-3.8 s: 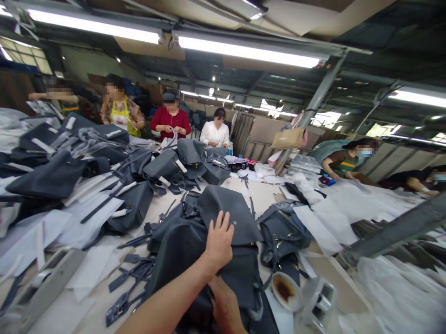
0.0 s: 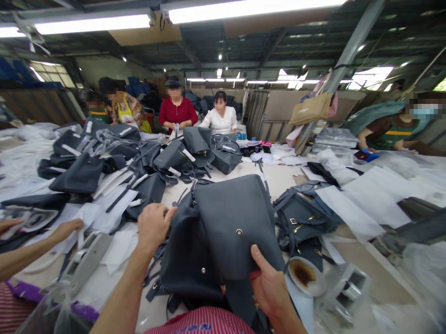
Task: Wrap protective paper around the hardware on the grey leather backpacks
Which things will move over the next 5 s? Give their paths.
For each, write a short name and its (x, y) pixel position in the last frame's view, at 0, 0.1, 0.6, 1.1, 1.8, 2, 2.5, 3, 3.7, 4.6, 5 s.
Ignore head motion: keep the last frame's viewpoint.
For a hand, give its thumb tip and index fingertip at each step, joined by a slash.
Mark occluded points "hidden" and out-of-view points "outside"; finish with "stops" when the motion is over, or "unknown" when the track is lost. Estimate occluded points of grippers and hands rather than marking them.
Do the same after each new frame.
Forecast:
left hand: (174, 208)/(172, 218) (157, 217)/(158, 221) (210, 258)/(210, 272) (221, 268)/(216, 270) (238, 265)/(239, 264) (234, 267)/(234, 262) (233, 266)/(228, 268) (232, 282)/(226, 270) (230, 274)/(227, 278) (227, 270)/(228, 278) (220, 271)/(218, 278)

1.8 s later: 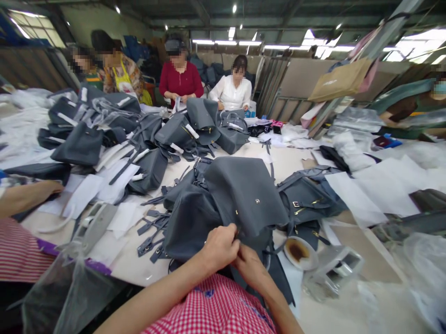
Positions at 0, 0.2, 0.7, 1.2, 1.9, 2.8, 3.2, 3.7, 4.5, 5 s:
left hand: (236, 242)/(237, 241) (233, 243)/(233, 239) (232, 243)/(226, 244) (229, 257)/(224, 245) (227, 250)/(225, 253) (225, 246)/(226, 253) (218, 246)/(215, 252) (229, 245)/(226, 253) (225, 241)/(225, 249) (225, 240)/(223, 247)
right hand: (229, 250)/(228, 257) (236, 238)/(231, 248) (230, 236)/(231, 241) (228, 238)/(231, 240) (228, 236)/(234, 242) (227, 233)/(232, 243) (228, 232)/(231, 239) (229, 234)/(234, 243) (227, 232)/(232, 246) (227, 232)/(233, 242)

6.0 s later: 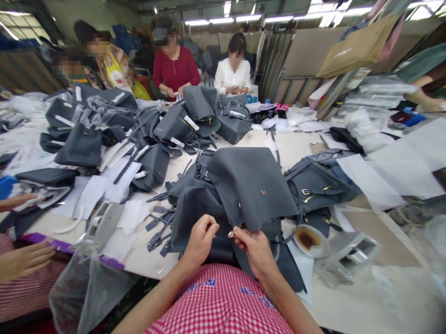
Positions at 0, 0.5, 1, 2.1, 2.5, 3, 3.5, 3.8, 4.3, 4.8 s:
left hand: (217, 224)/(215, 233) (230, 241)/(231, 243) (230, 234)/(231, 243) (215, 228)/(213, 236) (232, 240)/(233, 243) (234, 238)/(235, 243) (222, 247)/(221, 254) (219, 252)/(228, 254) (242, 237)/(249, 210) (228, 225)/(248, 211)
right hand: (233, 227)/(236, 233) (236, 229)/(239, 234) (235, 227)/(239, 237) (236, 228)/(240, 230) (238, 232)/(240, 233) (237, 234)/(241, 237) (237, 231)/(239, 236) (238, 231)/(240, 234) (227, 230)/(229, 228) (221, 236)/(224, 228)

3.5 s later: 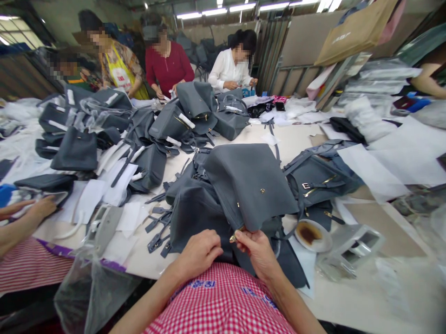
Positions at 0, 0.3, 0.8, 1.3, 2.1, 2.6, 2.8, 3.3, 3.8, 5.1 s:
grey leather backpack with gold clasp: (247, 186) (247, 186) (247, 189) (246, 190) (234, 196) (234, 198) (240, 188) (234, 196) (232, 195) (239, 195)
left hand: (220, 248)/(219, 256) (217, 254)/(226, 255) (239, 237)/(245, 209) (225, 225)/(246, 210) (202, 188)/(210, 181) (202, 180)/(210, 175) (211, 193)/(219, 178) (223, 252)/(233, 243) (217, 227)/(217, 225) unknown
right hand: (235, 232)/(236, 236) (235, 231)/(237, 234) (224, 231)/(227, 229) (218, 237)/(221, 229) (279, 238)/(274, 235) (260, 234)/(259, 229) (270, 219)/(271, 219) (267, 221)/(268, 223) (242, 219)/(234, 194) (240, 215)/(242, 213)

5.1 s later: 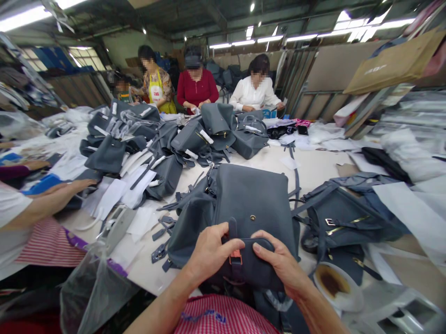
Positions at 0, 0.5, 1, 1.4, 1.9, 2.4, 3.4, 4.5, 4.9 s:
right hand: (252, 244)/(253, 242) (250, 248)/(252, 247) (247, 249)/(250, 247) (238, 260)/(239, 262) (240, 252)/(244, 263) (241, 254)/(245, 261) (247, 267)/(250, 278) (251, 272)/(251, 288) (254, 271)/(255, 286)

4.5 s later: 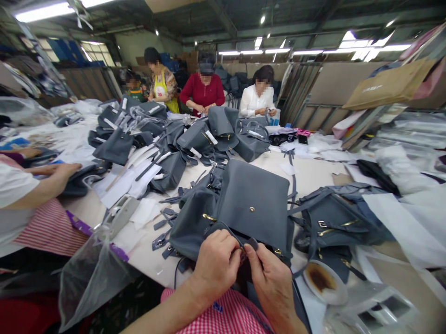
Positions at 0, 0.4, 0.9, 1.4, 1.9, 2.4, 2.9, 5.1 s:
grey leather backpack with gold clasp: (252, 215) (253, 216) (255, 216) (256, 217) (259, 207) (253, 169) (221, 259) (227, 238)
left hand: (237, 249)/(237, 258) (226, 247)/(229, 251) (173, 245)/(180, 245) (195, 260)/(196, 237) (234, 213)/(231, 218) (234, 195)/(235, 191) (164, 202)/(168, 201) (162, 212)/(168, 209)
right hand: (249, 249)/(248, 264) (252, 248)/(252, 263) (269, 232)/(269, 247) (254, 255)/(259, 271) (312, 268)/(302, 270) (284, 172)/(282, 169) (225, 173)/(211, 164) unknown

